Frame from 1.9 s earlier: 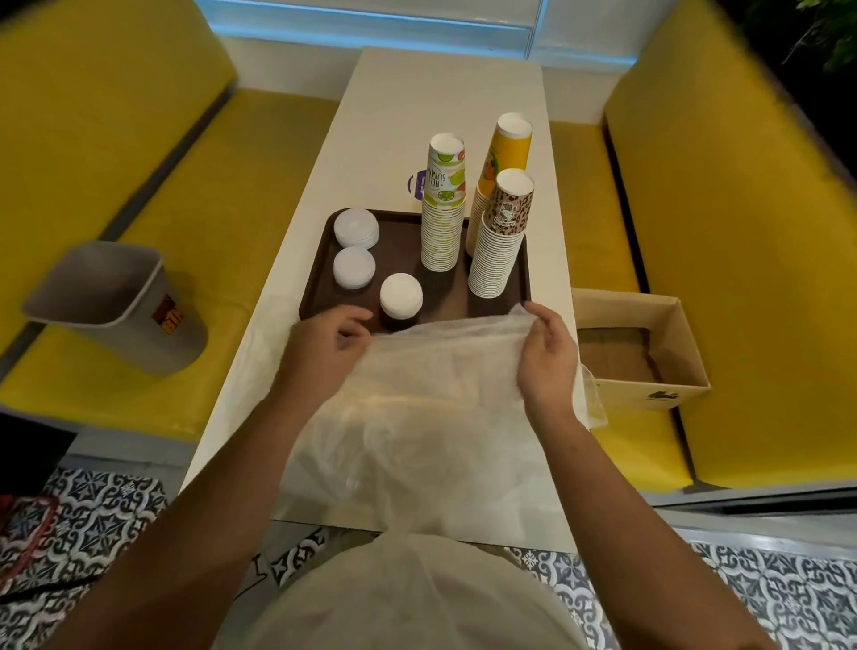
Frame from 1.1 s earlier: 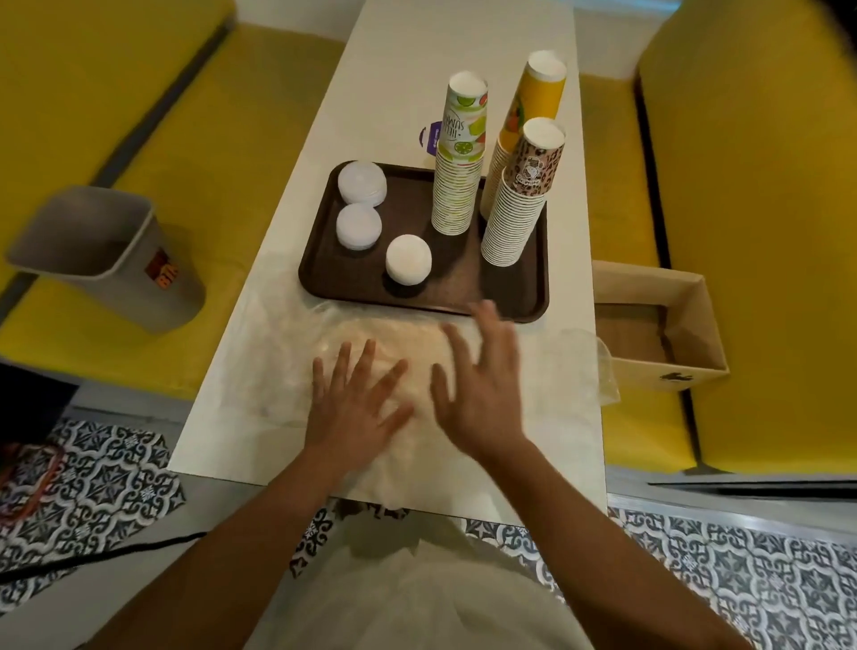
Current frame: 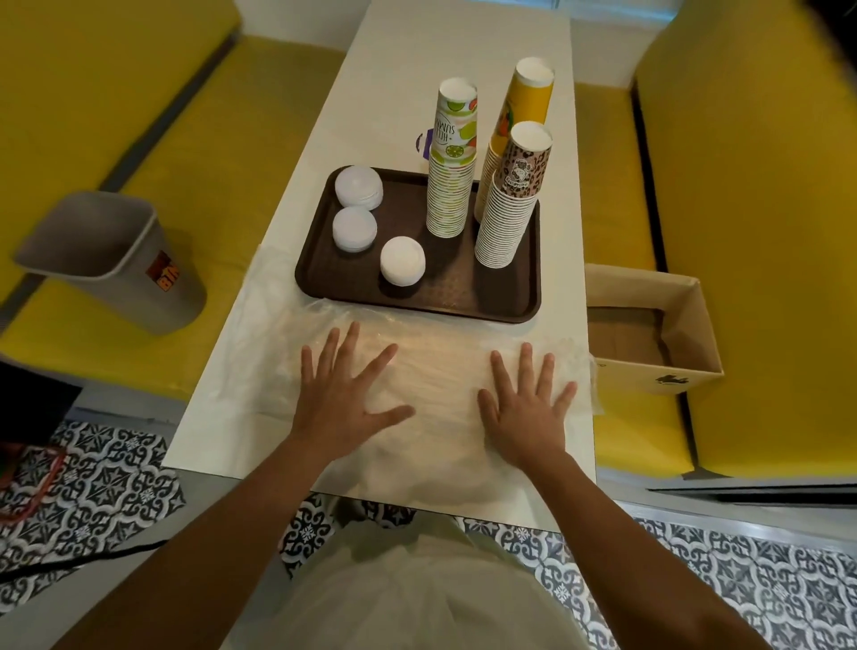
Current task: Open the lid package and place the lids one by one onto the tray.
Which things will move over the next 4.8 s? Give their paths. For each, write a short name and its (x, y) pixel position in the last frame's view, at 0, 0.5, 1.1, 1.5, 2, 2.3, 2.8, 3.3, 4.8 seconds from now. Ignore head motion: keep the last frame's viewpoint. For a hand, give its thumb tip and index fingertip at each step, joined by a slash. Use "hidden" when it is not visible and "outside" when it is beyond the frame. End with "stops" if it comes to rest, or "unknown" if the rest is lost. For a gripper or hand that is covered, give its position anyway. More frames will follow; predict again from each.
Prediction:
clear plastic bag: (431, 402) (399, 403) stops
stack of white lids: (402, 260) (402, 260) (404, 260) (438, 270) (434, 257) (436, 267) (450, 269) (454, 272) (466, 266)
stack of small translucent lids: (354, 228) (354, 228) (354, 228) (354, 228) (355, 219) (362, 231) (398, 255) (407, 245) (407, 245)
stack of large translucent lids: (358, 186) (358, 186) (358, 186) (358, 186) (358, 186) (358, 186) (358, 186) (358, 186) (358, 249)
left hand: (410, 407)/(391, 343) (352, 280)/(342, 261) (387, 249)/(386, 243) (422, 260)/(420, 255) (357, 208)/(354, 206) (358, 228)/(358, 217) (391, 236)/(389, 229) (361, 207)/(367, 185) (384, 264)/(388, 235)
right hand: (486, 386)/(503, 350) (443, 287)/(451, 269) (420, 250)/(423, 255) (456, 262)/(458, 261) (430, 244)/(436, 230) (430, 263)/(436, 251) (438, 272)/(445, 253) (435, 290)/(441, 260) (469, 257)/(497, 241)

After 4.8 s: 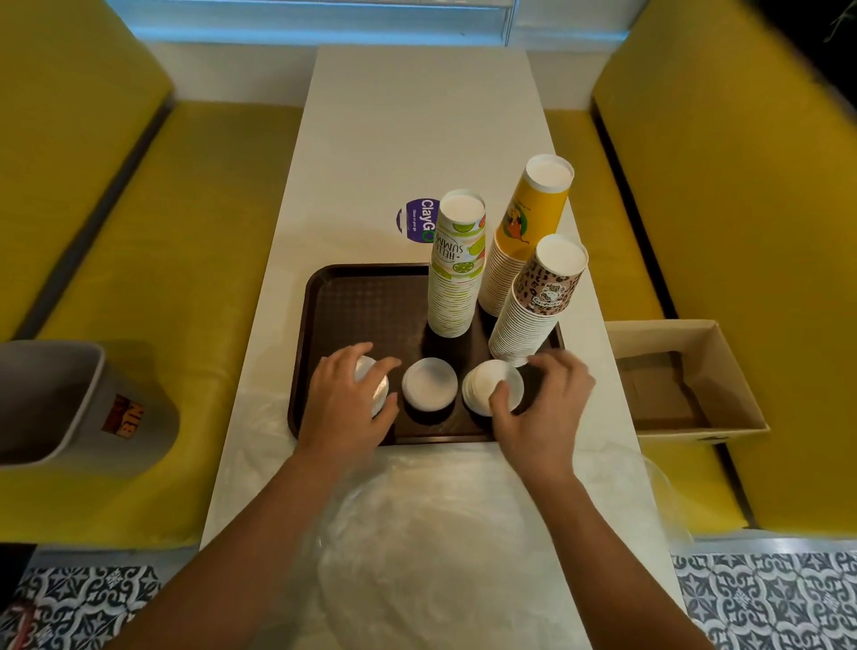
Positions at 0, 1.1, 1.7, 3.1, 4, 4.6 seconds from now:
stack of brown patterned cups: (537, 300) (532, 301) (523, 299) (525, 300) (506, 304) (506, 304)
stack of green patterned cups: (457, 264) (457, 264) (457, 264) (456, 266) (436, 280) (432, 284)
stack of yellow cups: (524, 232) (524, 232) (524, 232) (524, 232) (504, 227) (390, 244)
left hand: (396, 399)/(394, 362) (500, 284)/(498, 327) (441, 307)/(438, 328) (493, 292)/(427, 218) (463, 308)/(430, 257) (345, 245)/(344, 224)
right hand: (499, 385)/(527, 361) (495, 340)/(527, 297) (491, 349)/(534, 297) (492, 335)/(533, 289) (498, 176)/(517, 165) (353, 186)/(387, 170)

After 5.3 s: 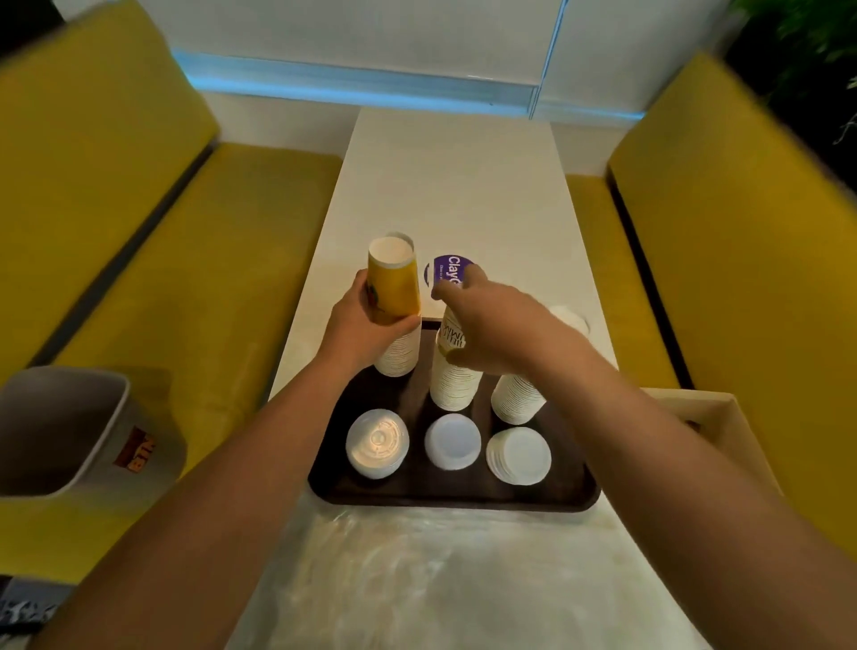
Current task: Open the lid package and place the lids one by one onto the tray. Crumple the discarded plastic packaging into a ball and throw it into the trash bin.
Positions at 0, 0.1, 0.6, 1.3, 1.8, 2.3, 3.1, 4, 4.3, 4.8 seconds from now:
clear plastic bag: (449, 583) (449, 583) (449, 583) (449, 583) (449, 583) (449, 583) (449, 583) (449, 583) (449, 583) (433, 627)
stack of white lids: (518, 456) (518, 456) (518, 456) (518, 456) (518, 456) (518, 456) (518, 456) (527, 434) (535, 438) (535, 438)
stack of small translucent lids: (453, 441) (453, 441) (453, 441) (453, 441) (453, 441) (453, 441) (452, 422) stops
stack of large translucent lids: (378, 444) (378, 444) (378, 444) (378, 444) (378, 444) (378, 444) (379, 426) (382, 426) (378, 433) (378, 433)
stack of brown patterned cups: (532, 378) (532, 378) (532, 378) (533, 341) (531, 329) (536, 325) stops
stack of green patterned cups: (458, 348) (457, 345) (460, 318) stops
left hand: (422, 316)/(387, 273) (417, 322)/(381, 278) (413, 326)/(378, 280) (410, 326)/(373, 277) (409, 325)/(373, 275) (406, 330)/(352, 263) (393, 449)/(380, 423) (399, 448)/(388, 424) (426, 542)/(395, 510) (406, 595)/(403, 581)
right hand: (450, 353)/(438, 292) (456, 337)/(442, 289) (467, 291)/(477, 207) (516, 315)/(526, 286) (518, 314)/(526, 282) (522, 297)/(547, 235) (454, 469)/(450, 428) (513, 462)/(512, 419) (500, 521)/(506, 499) (465, 612)/(469, 583)

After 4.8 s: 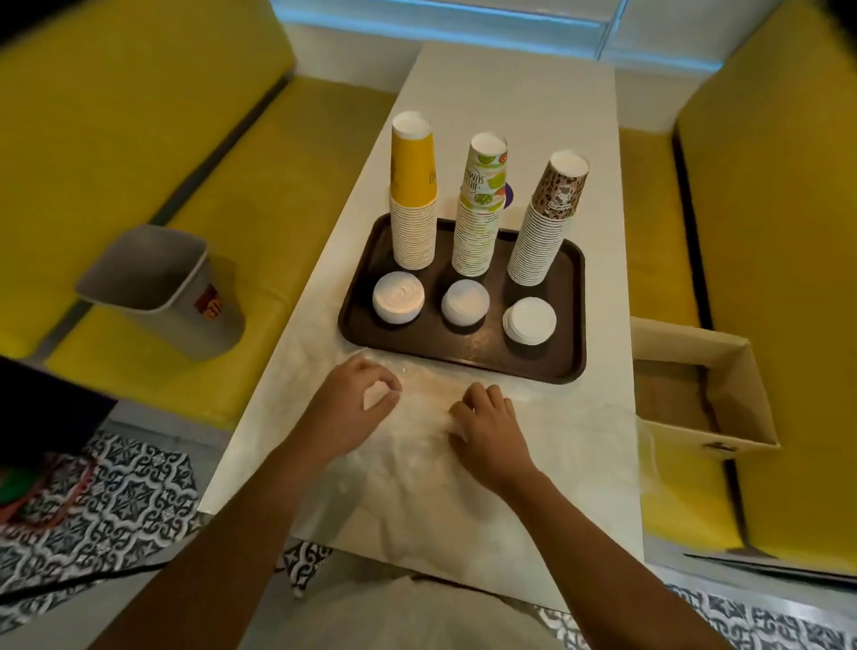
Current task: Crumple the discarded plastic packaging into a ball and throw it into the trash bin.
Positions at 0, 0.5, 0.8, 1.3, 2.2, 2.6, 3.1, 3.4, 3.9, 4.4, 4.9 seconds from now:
clear plastic bag: (422, 456) (459, 428) (450, 415) (449, 404) (428, 367) (448, 387) (437, 382) (433, 360) (440, 319) (434, 357) (431, 344)
left hand: (400, 392)/(399, 384) (435, 402)/(407, 392) (418, 359)/(415, 343) (414, 341)/(373, 317) (429, 332)/(406, 298) (451, 364)/(420, 307) (418, 339)/(411, 318) (434, 321)/(418, 297) (435, 316)/(426, 279) (407, 322)/(409, 316) (403, 308)/(426, 248)
right hand: (447, 435)/(454, 418) (477, 382)/(486, 379) (449, 384)/(449, 358) (489, 333)/(489, 323) (427, 409)/(468, 286) (447, 352)/(444, 345) (448, 354)/(439, 349) (468, 313)/(478, 323) (464, 331)/(451, 323) (509, 350)/(461, 307) (454, 343)/(456, 329)

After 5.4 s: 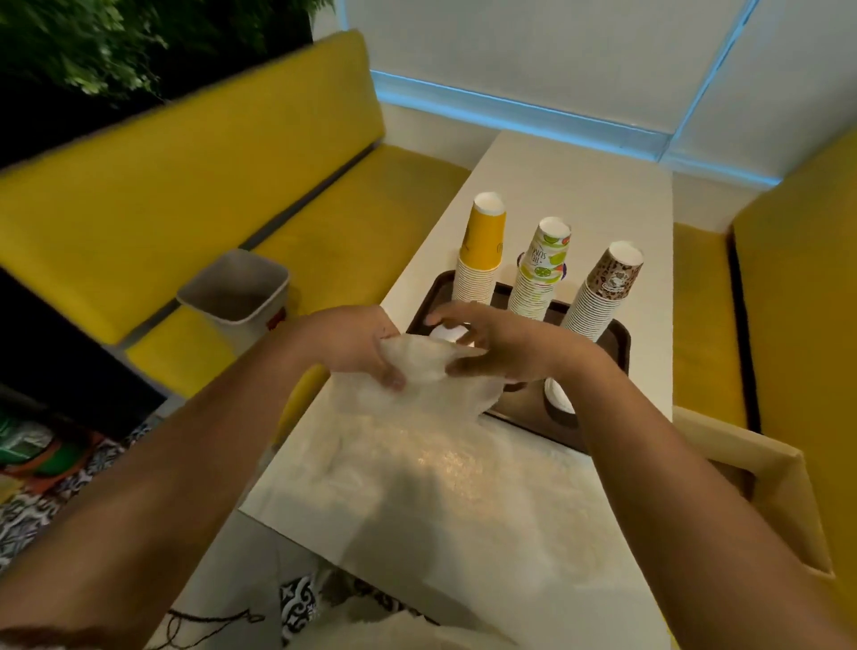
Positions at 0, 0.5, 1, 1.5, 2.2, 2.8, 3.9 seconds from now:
clear plastic bag: (422, 378) (274, 304) (231, 271) (237, 296) (238, 312) stops
clear plastic bag: (442, 496) (442, 496) (442, 496) (442, 496) (442, 496) (432, 492) (420, 463)
left hand: (412, 390)/(406, 375) (260, 303)/(259, 297) (205, 263)/(193, 263) (226, 300)/(219, 302) (316, 310)/(313, 306) (403, 421)/(393, 401) (378, 422)/(379, 374)
right hand: (448, 368)/(428, 334) (291, 289)/(299, 291) (255, 268)/(254, 257) (238, 291)/(247, 286) (363, 307)/(357, 289) (462, 476)/(469, 445) (475, 436)/(480, 424)

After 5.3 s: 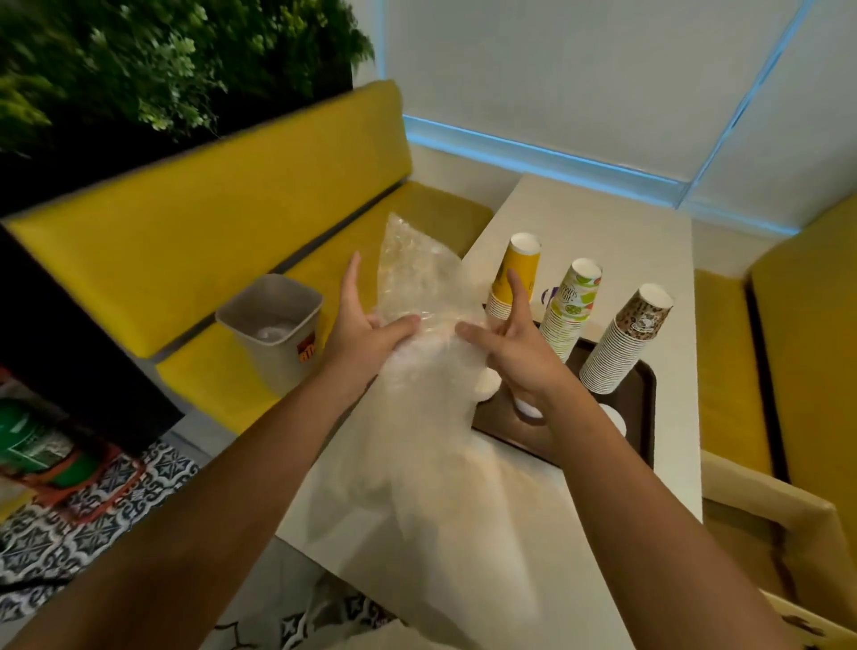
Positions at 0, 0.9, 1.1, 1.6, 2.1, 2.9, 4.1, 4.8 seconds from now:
clear plastic bag: (428, 382) (461, 319) (464, 319) (469, 349) (475, 347) (480, 345) (289, 279) (270, 309)
left hand: (429, 322)/(365, 247) (467, 279)/(470, 264) (462, 316)/(470, 293) (443, 324)/(447, 320) (436, 307)/(487, 323) (456, 348)/(450, 329) (277, 279)/(275, 254) (257, 324)/(255, 331)
right hand: (460, 329)/(504, 278) (477, 277)/(467, 277) (477, 295)/(472, 274) (494, 326)/(492, 316) (486, 335)/(498, 332) (481, 322)/(471, 292) (331, 281)/(321, 266) (290, 337)/(295, 319)

